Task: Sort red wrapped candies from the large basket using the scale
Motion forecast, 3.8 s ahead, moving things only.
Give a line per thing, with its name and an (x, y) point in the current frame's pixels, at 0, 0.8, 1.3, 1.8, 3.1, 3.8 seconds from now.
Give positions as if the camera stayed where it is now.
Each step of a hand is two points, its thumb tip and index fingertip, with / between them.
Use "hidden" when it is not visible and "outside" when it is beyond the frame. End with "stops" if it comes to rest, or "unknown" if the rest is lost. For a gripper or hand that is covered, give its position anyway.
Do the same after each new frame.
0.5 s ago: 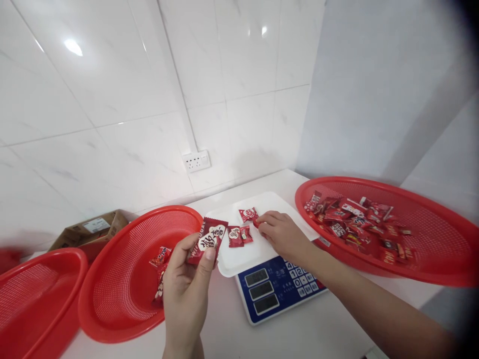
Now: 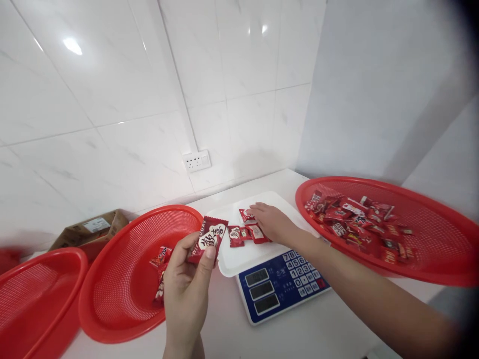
dark red snack packet with white lettering: (208, 241) (241, 254) (374, 297) (353, 233) (345, 243) (346, 243)
left hand: (209, 246)/(201, 234) (247, 263)/(244, 247) outside/(341, 324) (254, 279)/(245, 253) (284, 223)/(273, 208) (245, 212)/(238, 204)
right hand: (261, 222)/(248, 218) (321, 265)/(310, 236) (373, 296)/(352, 267) (362, 244)/(347, 228) (359, 257)/(341, 238) (359, 258)/(342, 238)

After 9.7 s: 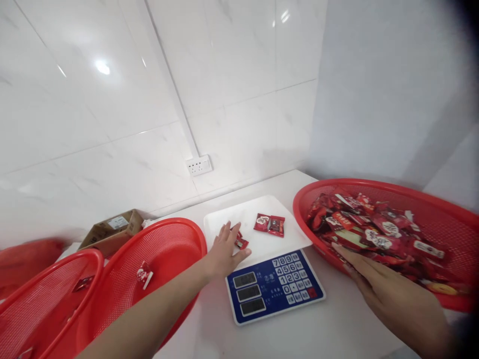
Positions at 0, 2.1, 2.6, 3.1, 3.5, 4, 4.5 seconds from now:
dark red snack packet with white lettering: (341, 253) (315, 242) (247, 226) (249, 238) stops
red and yellow biscuit packet: hidden hidden hidden hidden hidden (291, 196) (225, 257)
red candy with pale square label: (240, 241) (149, 294) stops
right hand: (350, 267)/(335, 247) (320, 255)/(305, 236) (247, 235)/(238, 216) (310, 232)/(303, 212) (317, 211)/(303, 206) (316, 195)/(308, 196) (245, 257)/(251, 258)

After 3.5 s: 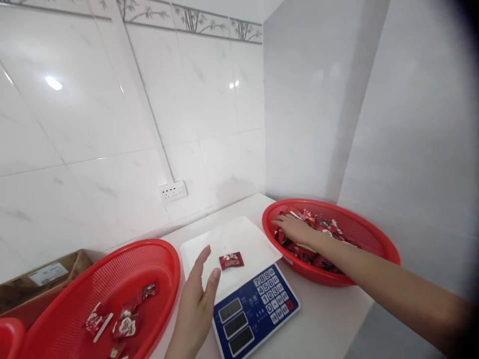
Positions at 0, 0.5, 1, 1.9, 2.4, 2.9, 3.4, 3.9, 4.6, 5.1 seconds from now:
dark red snack packet with white lettering: (231, 260) (231, 260) (231, 260) (231, 260) (218, 264) (220, 264) (221, 260) stops
red and yellow biscuit packet: hidden (266, 214) (229, 277) (241, 241) (226, 244) (232, 243) (229, 252) stops
left hand: (213, 269)/(207, 249) (212, 272)/(213, 260) (228, 281)/(229, 274) (186, 269)/(174, 253) (193, 271)/(179, 254) (194, 273)/(180, 255) (195, 271)/(180, 253) (204, 272)/(189, 254) (235, 289)/(236, 272) (228, 284)/(219, 259)
right hand: (281, 227)/(271, 224) (280, 213)/(274, 214) (235, 277)/(238, 279) (241, 246)/(241, 225) (221, 265)/(219, 247) (222, 276)/(212, 260) (234, 251)/(230, 236) (285, 239)/(282, 239) (241, 287)/(234, 257) (252, 292)/(237, 281)

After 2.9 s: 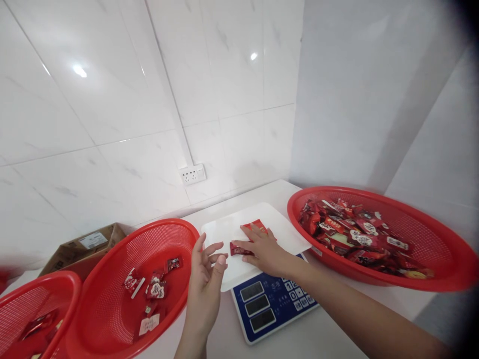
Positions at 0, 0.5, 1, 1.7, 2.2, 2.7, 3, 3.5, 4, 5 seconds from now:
red, gold and white snack packet: hidden hidden hidden (262, 265) (262, 270) (265, 271) (270, 278) (277, 217) (309, 211) hidden
left hand: (219, 254)/(203, 235) (219, 253)/(203, 234) (228, 254)/(212, 235) (262, 275)/(262, 258) (255, 269)/(242, 243) (263, 275)/(243, 244) (265, 289)/(263, 265) (224, 257)/(222, 249) (220, 258)/(215, 250) (239, 259)/(233, 253)
right hand: (244, 259)/(233, 243) (256, 236)/(251, 221) (314, 228)/(309, 229) (270, 274)/(261, 242) (280, 279)/(264, 267) (270, 265)/(262, 245) (283, 279)/(267, 251) (284, 222)/(285, 210) (318, 220)/(315, 198) (367, 203)/(358, 199)

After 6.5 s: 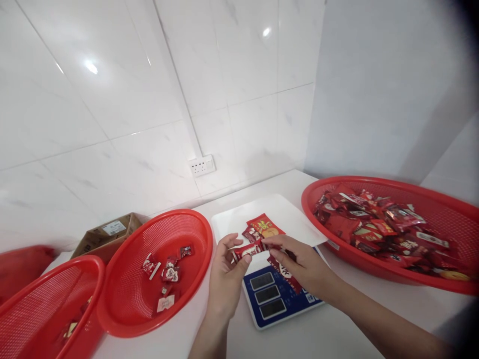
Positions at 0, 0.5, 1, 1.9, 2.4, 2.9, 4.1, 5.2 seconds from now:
dark red packet with white logo: (286, 269) (291, 270) (279, 259) (285, 239) (295, 232) (280, 221) stops
dark red packet with white logo: hidden hidden hidden (245, 249) (243, 247) (262, 263) (288, 239) (288, 239)
left hand: (250, 253)/(238, 238) (243, 250)/(242, 244) (289, 278)/(270, 245) (246, 248)/(240, 236) (242, 248)/(234, 233) (261, 265)/(265, 255) (246, 254)/(246, 243) (239, 257)/(245, 250)
right hand: (272, 250)/(261, 243) (275, 246)/(267, 240) (276, 237)/(271, 226) (288, 232)/(279, 230) (295, 225)/(291, 217) (279, 261)/(267, 246) (308, 243)/(299, 234) (305, 250)/(296, 244)

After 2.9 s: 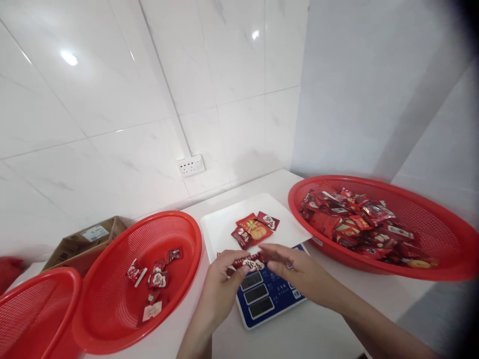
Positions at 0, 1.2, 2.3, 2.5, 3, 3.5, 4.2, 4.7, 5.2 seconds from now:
narrow red and white candy bar: hidden (237, 252) (236, 252) (236, 252) (246, 259) (325, 246) hidden hidden hidden
dark red packet with white logo: (251, 263) (275, 238) stops
left hand: (249, 265)/(253, 255) (234, 255)/(234, 243) (228, 258)/(233, 251) (229, 260)/(233, 247) (240, 264)/(241, 248) (257, 272)/(253, 257) (259, 273)/(256, 259) (256, 273)/(256, 259) (261, 275)/(261, 262)
right hand: (266, 261)/(255, 246) (294, 241)/(286, 232) (291, 248)/(283, 242) (290, 250)/(281, 243) (284, 261)/(275, 239) (339, 247)/(326, 243) (360, 225)/(347, 204) (355, 228)/(343, 215) (379, 209)/(367, 207)

